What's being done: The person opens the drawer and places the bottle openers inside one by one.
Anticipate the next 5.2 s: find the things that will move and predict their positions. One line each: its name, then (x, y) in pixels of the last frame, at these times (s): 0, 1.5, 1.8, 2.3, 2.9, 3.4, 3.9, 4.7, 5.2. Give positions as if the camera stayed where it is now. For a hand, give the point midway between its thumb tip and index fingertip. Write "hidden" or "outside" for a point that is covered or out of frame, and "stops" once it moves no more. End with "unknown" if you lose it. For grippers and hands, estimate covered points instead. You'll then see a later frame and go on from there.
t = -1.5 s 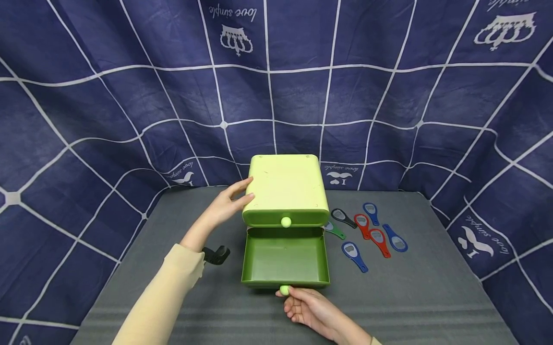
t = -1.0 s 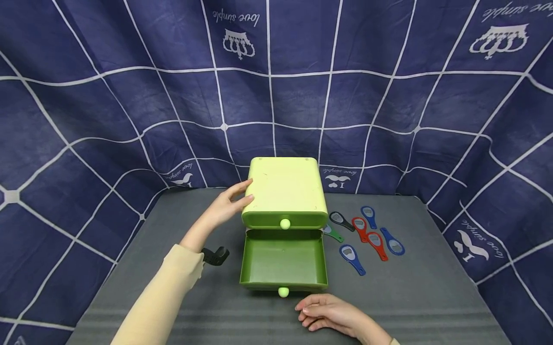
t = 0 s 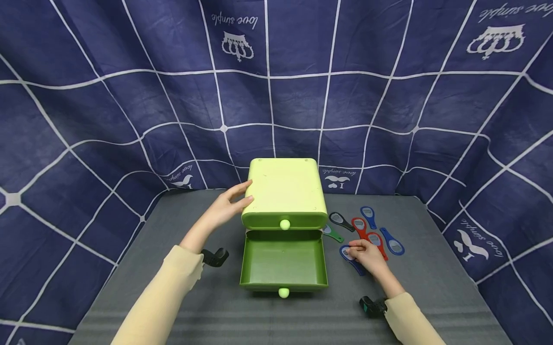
blue bottle opener: (351, 258) (351, 249) (339, 246) (294, 260) (283, 269) stops
right hand: (348, 251) (349, 247) (337, 244) (289, 260) (276, 269) (279, 264) (319, 245) (380, 242) (385, 254)

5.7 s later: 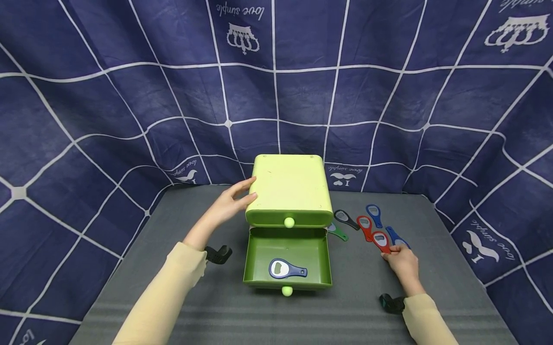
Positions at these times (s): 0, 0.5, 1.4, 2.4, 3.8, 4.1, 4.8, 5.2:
red bottle opener: (384, 243) (379, 240) (326, 246) (290, 250) stops
right hand: (388, 257) (383, 253) (332, 259) (296, 260) (328, 237) (341, 230) (346, 228) (340, 233)

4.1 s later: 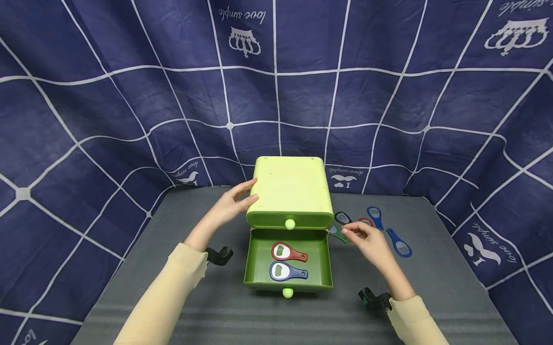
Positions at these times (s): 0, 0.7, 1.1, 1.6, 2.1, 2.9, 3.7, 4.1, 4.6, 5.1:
green bottle opener: (337, 234) (337, 234) (337, 233) (338, 233) (338, 233) (355, 238) (305, 248) (292, 246) (296, 241) (295, 242)
right hand: (342, 231) (346, 230) (341, 235) (343, 239) (341, 244) (363, 248) (315, 251) (300, 248) stops

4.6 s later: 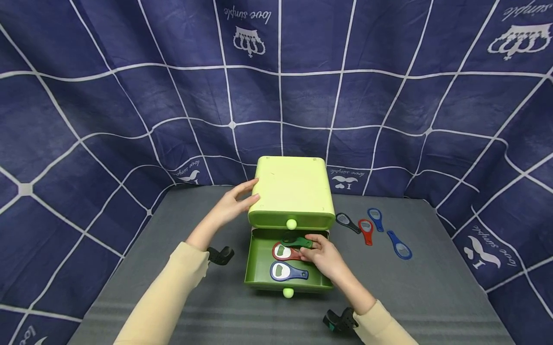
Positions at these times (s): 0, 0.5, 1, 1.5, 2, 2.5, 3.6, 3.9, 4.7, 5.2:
green middle drawer with round knob: (289, 261) (289, 261) (289, 261) (289, 261) (289, 261) (290, 260) (292, 247) (291, 243) (291, 235) (291, 236)
right hand: (300, 247) (302, 249) (308, 264) (296, 312) (283, 315) (281, 302) (283, 274) (283, 262) (284, 247) (284, 247)

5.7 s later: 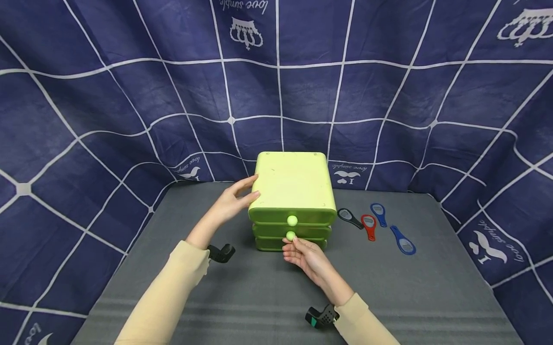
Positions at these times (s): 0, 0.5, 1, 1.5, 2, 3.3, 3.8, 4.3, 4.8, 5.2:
right hand: (284, 241) (285, 241) (285, 241) (287, 244) (285, 254) (287, 254) (289, 245) (285, 243) (286, 242) (288, 250)

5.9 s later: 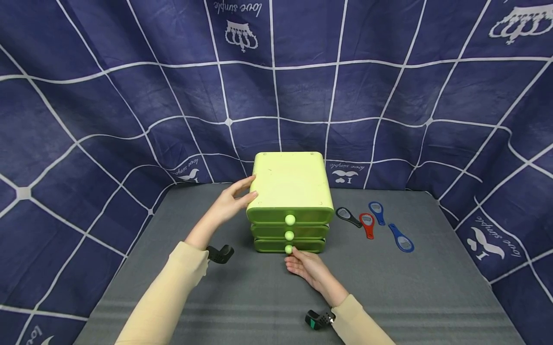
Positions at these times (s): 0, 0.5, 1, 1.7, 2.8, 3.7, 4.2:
green bottom drawer with round knob: (289, 245) (289, 247) (288, 253) (289, 264) stops
right hand: (286, 255) (285, 255) (284, 269) (284, 293) (321, 300) (409, 240) (410, 240)

